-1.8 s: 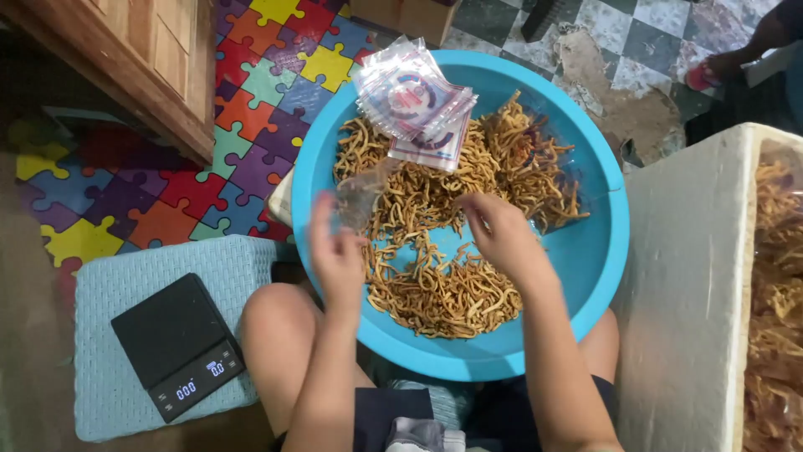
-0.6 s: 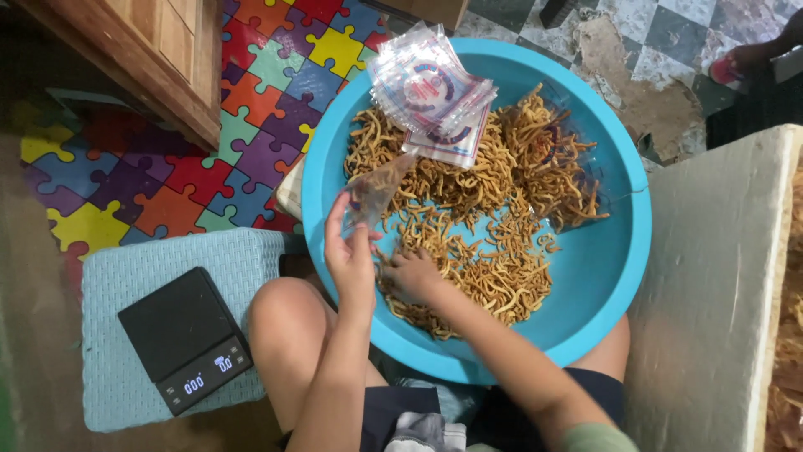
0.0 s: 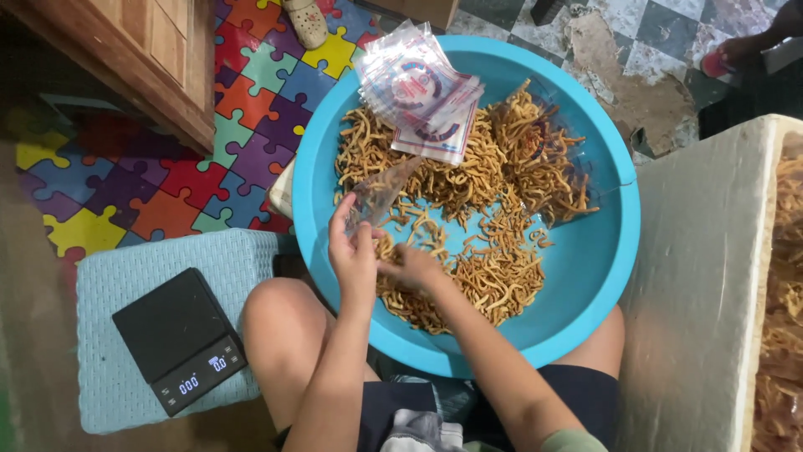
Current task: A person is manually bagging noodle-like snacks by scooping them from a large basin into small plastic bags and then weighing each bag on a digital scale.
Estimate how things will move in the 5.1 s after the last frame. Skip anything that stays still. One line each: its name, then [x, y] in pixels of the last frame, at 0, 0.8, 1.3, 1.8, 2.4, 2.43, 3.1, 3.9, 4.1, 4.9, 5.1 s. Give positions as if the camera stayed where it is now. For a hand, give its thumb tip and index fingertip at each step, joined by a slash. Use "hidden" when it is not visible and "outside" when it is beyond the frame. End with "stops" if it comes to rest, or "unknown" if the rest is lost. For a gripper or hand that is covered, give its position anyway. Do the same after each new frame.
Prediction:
small clear plastic snack bag: [381, 192] [379, 192] [386, 196] [394, 207] [440, 240] [443, 240] [437, 255] [433, 269] [435, 262] [441, 265] [443, 265]
left hand: [361, 224]/[351, 194] [363, 226]/[351, 194] [370, 225]/[360, 193] [380, 234]/[372, 196] [423, 261]/[429, 220] [425, 265]/[432, 223] [442, 275]/[429, 231] [440, 282]/[435, 235] [444, 280]/[438, 235] [434, 279]/[439, 240] [433, 280]/[436, 241]
right hand: [369, 268]/[391, 257] [387, 300]/[384, 269] [383, 310]/[382, 280] [423, 261]/[427, 243] [504, 221]/[495, 196] [502, 220]/[495, 197] [443, 245]/[463, 214] [442, 275]/[432, 256] [454, 262]/[443, 245] [464, 271]/[457, 266] [488, 260]/[482, 259]

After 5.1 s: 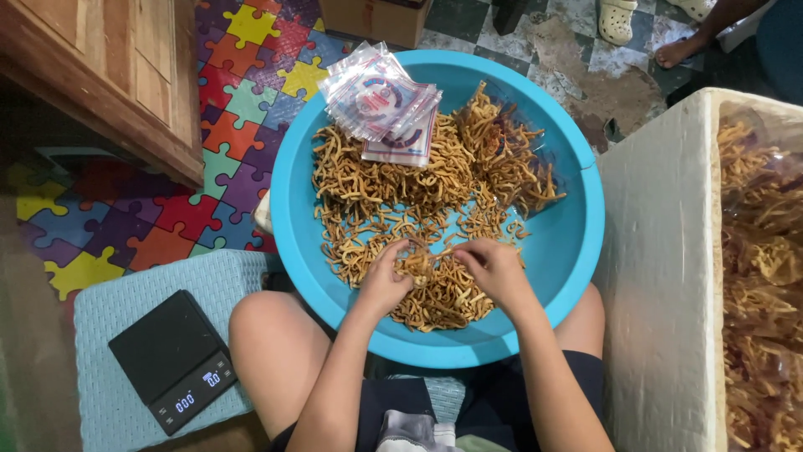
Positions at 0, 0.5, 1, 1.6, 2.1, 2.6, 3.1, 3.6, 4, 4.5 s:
small clear plastic snack bag: [415, 264] [387, 245] [356, 225] [369, 232] [385, 241] [409, 257] [415, 258] [415, 264] stops
left hand: [407, 279]/[408, 242] [384, 258]/[374, 224] [357, 245]/[335, 211] [370, 251]/[354, 218] [383, 259]/[372, 223] [401, 271]/[397, 232] [414, 276]/[410, 236] [414, 267]/[413, 241] [414, 278]/[419, 241] [415, 281]/[423, 245]
right hand: [456, 253]/[451, 253] [426, 217]/[426, 217] [362, 298]/[371, 276] [386, 316]/[389, 305] [440, 269]/[438, 259] [440, 264]/[430, 251] [422, 251]/[430, 229] [422, 287]/[418, 263] [445, 259]/[440, 257] [437, 255]/[433, 245]

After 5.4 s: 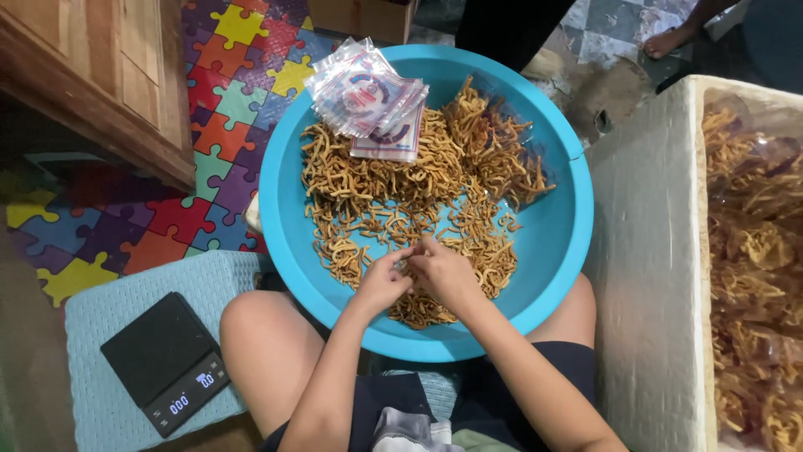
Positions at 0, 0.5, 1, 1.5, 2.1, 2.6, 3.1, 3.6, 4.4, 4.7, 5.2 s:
small clear plastic snack bag: [409, 270] [401, 266] [391, 226] [398, 245] [401, 245] [405, 252] [401, 254] [395, 250] [392, 241] [439, 226] [483, 134]
left hand: [407, 284]/[414, 253] [391, 257]/[408, 241] [346, 225]/[399, 219] [406, 265]/[407, 231] [382, 252]/[404, 228] [403, 267]/[410, 240] [395, 269]/[402, 239] [394, 264]/[402, 236] [387, 244]/[385, 224] [355, 230]/[365, 231] [387, 242]/[396, 234]
right hand: [413, 273]/[413, 269] [412, 282]/[420, 280] [426, 217]/[428, 239] [409, 258]/[424, 237] [432, 231]/[431, 208] [438, 243]/[434, 228] [443, 243]/[444, 243] [428, 256]/[437, 254] [425, 244]/[438, 266] [465, 225]/[463, 240] [508, 120]/[527, 144]

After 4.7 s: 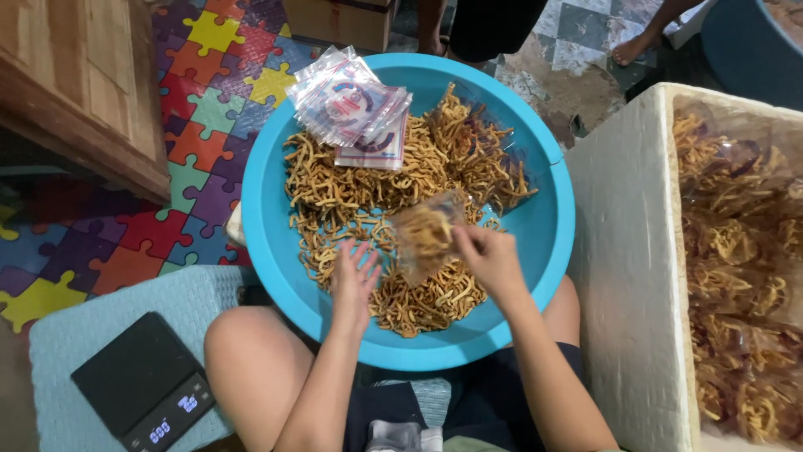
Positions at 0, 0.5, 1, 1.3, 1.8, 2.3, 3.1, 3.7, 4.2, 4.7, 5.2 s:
small clear plastic snack bag: [427, 235] [466, 148] [434, 121] [428, 116] [440, 112] stops
small clear plastic snack bag: hidden hidden hidden hidden hidden hidden hidden hidden [342, 109] [337, 111] [336, 133]
left hand: [343, 241]/[353, 241] [375, 252]/[384, 244] [364, 242]/[376, 238] [372, 241]/[381, 235] [375, 243]/[380, 233] [375, 239]/[381, 229] [374, 240]/[380, 228] [379, 240]/[383, 229] [376, 239]/[382, 230] [376, 238]/[382, 230] [327, 226]/[348, 222]
right hand: [452, 233]/[451, 248] [490, 129]/[509, 152] [438, 98]/[442, 107] [418, 87]/[422, 94] [348, 148]/[338, 128] [355, 152]/[360, 140] [354, 142]/[363, 141] [339, 129]/[356, 135] [328, 140]/[342, 132] [328, 153]/[342, 148] [355, 154]/[358, 152]

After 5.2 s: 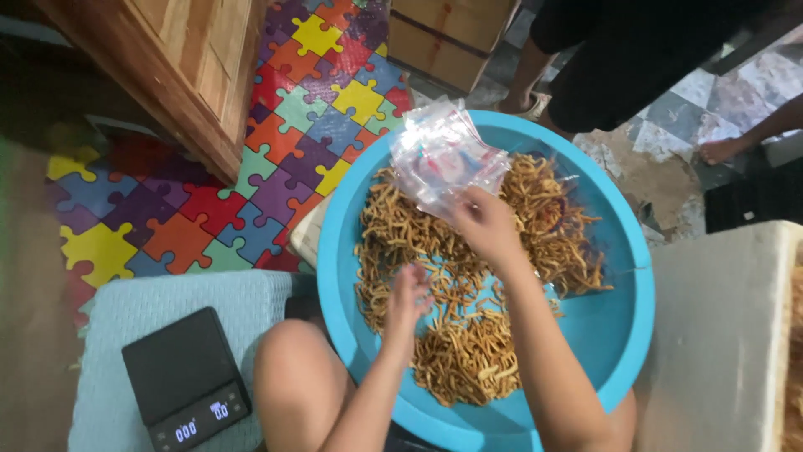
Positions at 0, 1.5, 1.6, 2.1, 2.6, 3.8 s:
small clear plastic snack bag: [439, 182] [467, 359] [471, 366] [471, 384] [475, 354] [364, 215]
left hand: [404, 271]/[421, 268] [483, 343]/[464, 367] [478, 347]/[468, 369] [476, 366]/[462, 370] [444, 354]/[467, 338] [345, 252]/[335, 219]
right hand: [453, 208]/[455, 205] [470, 353]/[466, 365] [460, 364]/[470, 372] [473, 360]/[474, 360] [477, 370]/[475, 338] [421, 337]/[418, 338]

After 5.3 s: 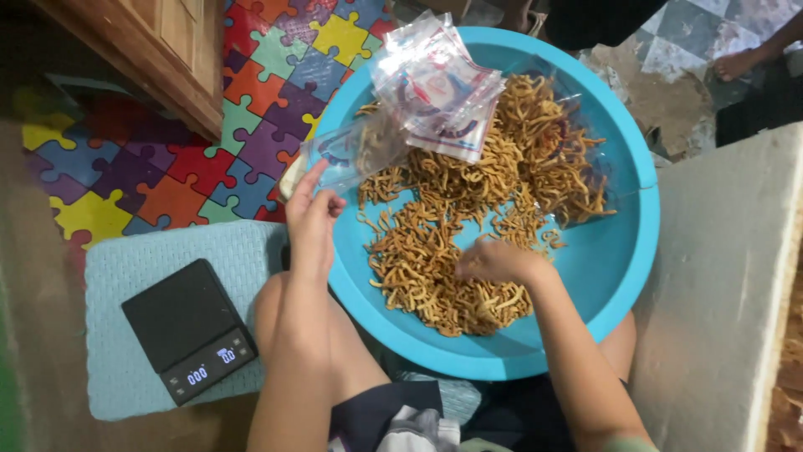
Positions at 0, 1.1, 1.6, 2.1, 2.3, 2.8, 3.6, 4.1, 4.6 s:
small clear plastic snack bag: [355, 151] [385, 179] [415, 237] [457, 262] [466, 271] [474, 263] [480, 279] [469, 271] [477, 281]
left hand: [334, 196]/[322, 161] [354, 205]/[351, 172] [392, 259]/[407, 217] [441, 290]/[447, 249] [450, 299]/[453, 254] [462, 295]/[463, 245] [473, 305]/[476, 260] [472, 292]/[465, 248] [471, 304]/[485, 259]
right hand: [453, 271]/[455, 275] [433, 314]/[419, 281] [458, 295]/[462, 258] [522, 268]/[523, 246] [502, 264]/[507, 256] [480, 281]/[495, 234] [509, 265]/[485, 250] [478, 276]/[470, 271] [470, 276]/[469, 276]

